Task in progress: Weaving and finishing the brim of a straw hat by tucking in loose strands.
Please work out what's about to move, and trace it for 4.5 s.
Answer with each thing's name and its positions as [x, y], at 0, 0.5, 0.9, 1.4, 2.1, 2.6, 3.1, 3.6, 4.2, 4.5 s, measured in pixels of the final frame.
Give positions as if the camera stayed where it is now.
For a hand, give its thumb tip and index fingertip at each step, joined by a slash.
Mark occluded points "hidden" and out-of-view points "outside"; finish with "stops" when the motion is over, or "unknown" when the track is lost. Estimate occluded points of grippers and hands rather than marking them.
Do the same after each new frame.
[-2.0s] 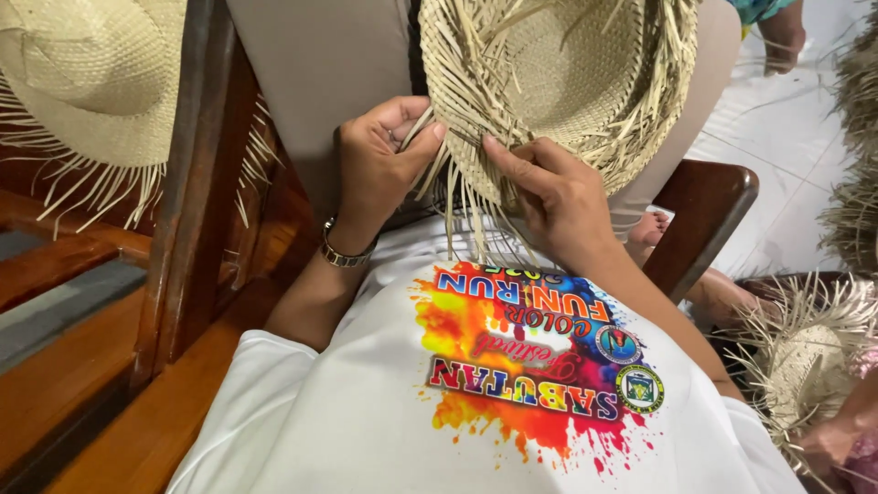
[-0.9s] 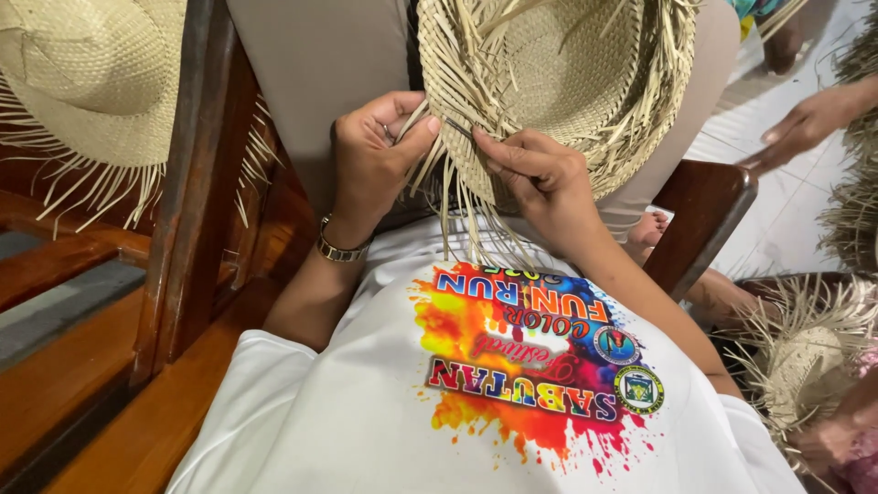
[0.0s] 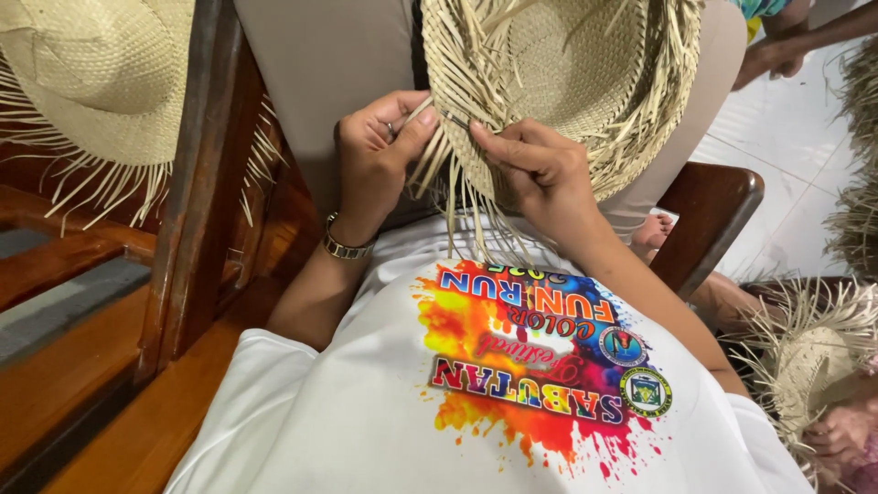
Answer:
thin metal weaving tool with wooden handle: [468, 128] [465, 128] [443, 113] [465, 119] [460, 120] [460, 121] [459, 121] [466, 122] stops
left hand: [433, 111]/[437, 111] [430, 113]/[434, 113] [430, 120]/[429, 104] [403, 84]/[407, 100] [396, 111]/[406, 109] [387, 104]/[425, 137] [404, 136]/[403, 139] [414, 105]/[415, 110] [416, 104]/[419, 114] [423, 105]/[428, 86]
right hand: [495, 154]/[474, 131] [502, 153]/[472, 133] [484, 139]/[457, 107] [475, 139]/[484, 135] [466, 134]/[475, 125] [465, 134]/[472, 127] [465, 134]/[469, 121] [472, 133]/[475, 128] stops

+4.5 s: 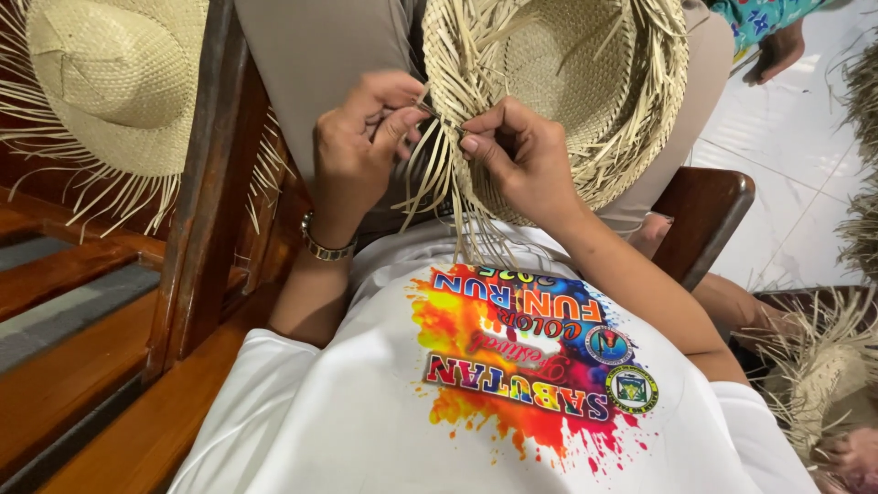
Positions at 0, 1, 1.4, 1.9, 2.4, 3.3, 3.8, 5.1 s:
thin metal weaving tool with wooden handle: [460, 126] [460, 128] [480, 155] [475, 150] [480, 156] [528, 193] [541, 201] [541, 144]
left hand: [416, 108]/[421, 91] [433, 124]/[440, 120] [445, 119]/[440, 111] [427, 108]/[429, 94] [432, 104]/[431, 98] [428, 109]/[426, 92] [428, 105]/[435, 108] [444, 114]/[439, 102]
right hand: [465, 140]/[470, 132] [468, 139]/[470, 130] [494, 170]/[484, 168] [479, 179]/[482, 168] [491, 177]/[489, 172] [543, 208]/[543, 211] [553, 215]/[557, 212] [517, 194]/[524, 175]

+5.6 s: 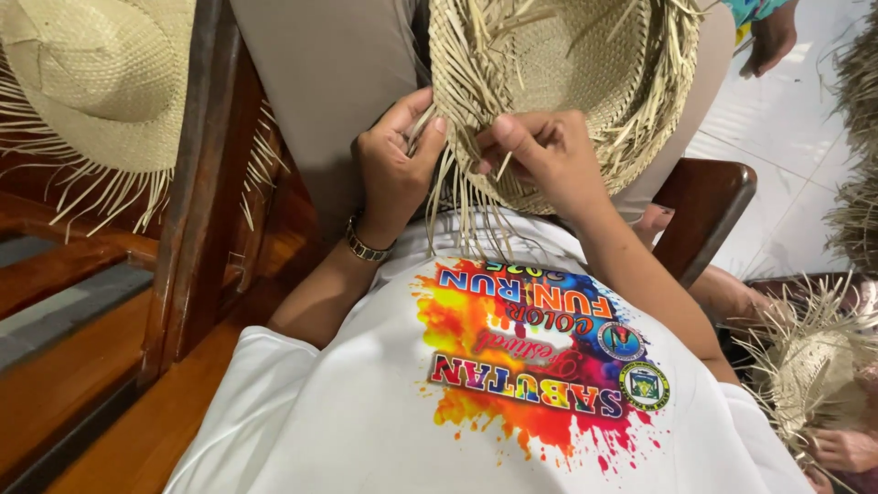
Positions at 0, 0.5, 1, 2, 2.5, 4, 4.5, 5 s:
thin metal weaving tool with wooden handle: [505, 121] [506, 105] [515, 100] [486, 128] [485, 126] [484, 125] [476, 122] [469, 114]
left hand: [439, 120]/[432, 92] [442, 124]/[453, 117] [445, 122]/[454, 128] [442, 112]/[447, 112] [442, 111]/[443, 109] [441, 110]/[442, 115] [439, 107]/[439, 115] [436, 103]/[438, 106]
right hand: [491, 120]/[474, 150] [467, 128]/[478, 138] [479, 122]/[487, 130] [528, 160]/[494, 132] [508, 148]/[491, 131] [513, 149]/[493, 129] [498, 145]/[485, 126] [519, 159]/[473, 121]

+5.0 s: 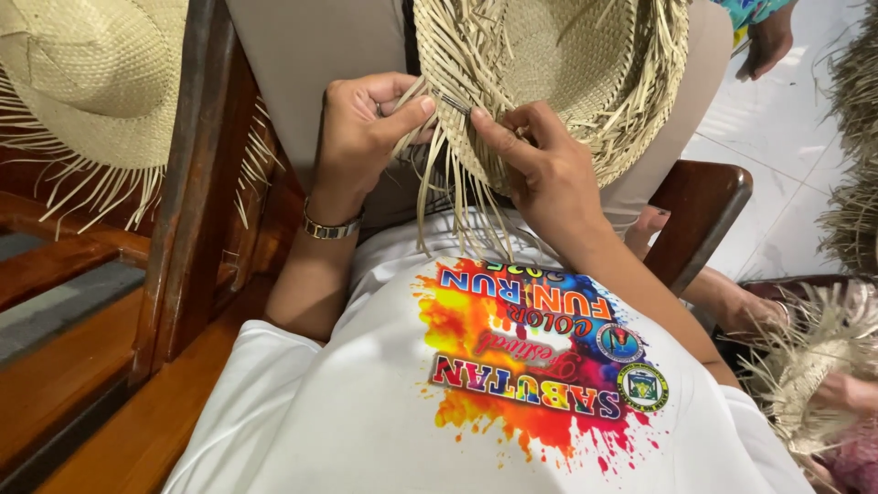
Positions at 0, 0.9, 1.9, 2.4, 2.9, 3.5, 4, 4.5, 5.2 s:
woven straw hat with tucked brim: [551, 77] [553, 73] [558, 73] stops
left hand: [436, 100]/[438, 103] [436, 96]/[435, 112] [390, 90]/[403, 98] [411, 103]/[434, 107] [410, 119]/[414, 126] [422, 95]/[422, 72] [426, 90]/[425, 76] [424, 94]/[423, 80] [431, 89]/[421, 67]
right hand: [519, 158]/[473, 119] [486, 124]/[472, 107] [475, 136]/[484, 130] [475, 131]/[481, 108] [473, 132]/[477, 109] [478, 131]/[484, 120] stops

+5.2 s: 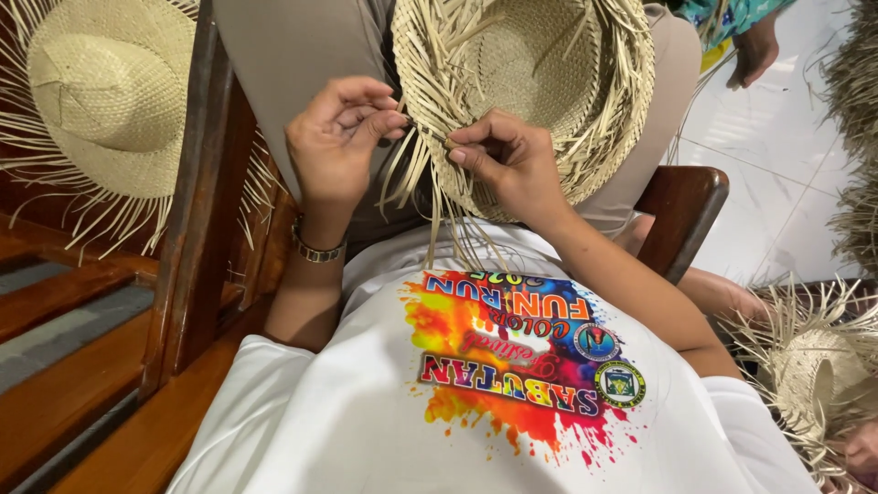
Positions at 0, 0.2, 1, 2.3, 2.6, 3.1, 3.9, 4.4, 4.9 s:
thin metal weaving tool with wooden handle: [444, 140] [446, 139] [445, 131] [503, 183] [508, 193] [511, 190] [514, 184] [531, 134] [477, 125]
left hand: [402, 111]/[391, 92] [385, 108]/[410, 109] [388, 114]/[394, 151] [403, 115]/[409, 109] [407, 115]/[409, 104] [400, 113]/[407, 105] [418, 110]/[415, 140] [415, 131]/[423, 136] [405, 123]/[418, 125]
right hand: [451, 153]/[453, 144] [452, 151]/[453, 143] [452, 143]/[454, 126] [517, 194]/[509, 178] [528, 203]/[520, 184] [528, 199]/[522, 178] [523, 200]/[520, 181] [512, 136]/[516, 116] [452, 139]/[466, 144]

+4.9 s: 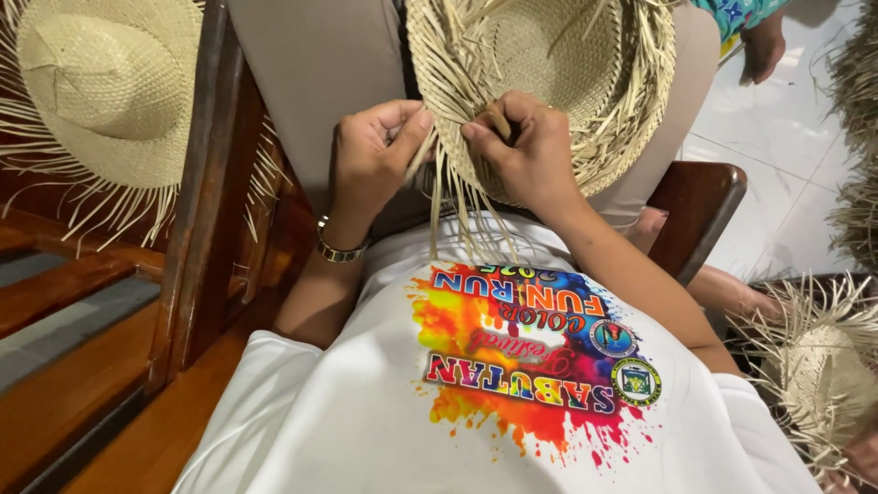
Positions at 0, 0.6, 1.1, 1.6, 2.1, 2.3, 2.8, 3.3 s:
thin metal weaving tool with wooden handle: [495, 115] [488, 145] [486, 144] [486, 141] [480, 139] [481, 137] [479, 137] [473, 136]
left hand: [424, 112]/[437, 114] [427, 126]/[436, 128] [432, 127]/[440, 129] [429, 128]/[434, 131] [433, 119]/[429, 135] [433, 119]/[430, 139] stops
right hand: [469, 130]/[483, 135] [519, 166]/[497, 148] [530, 166]/[491, 143] [509, 157]/[491, 141] [497, 163]/[489, 137] [509, 158]/[493, 137] [499, 161]/[491, 138] [491, 156]/[477, 132]

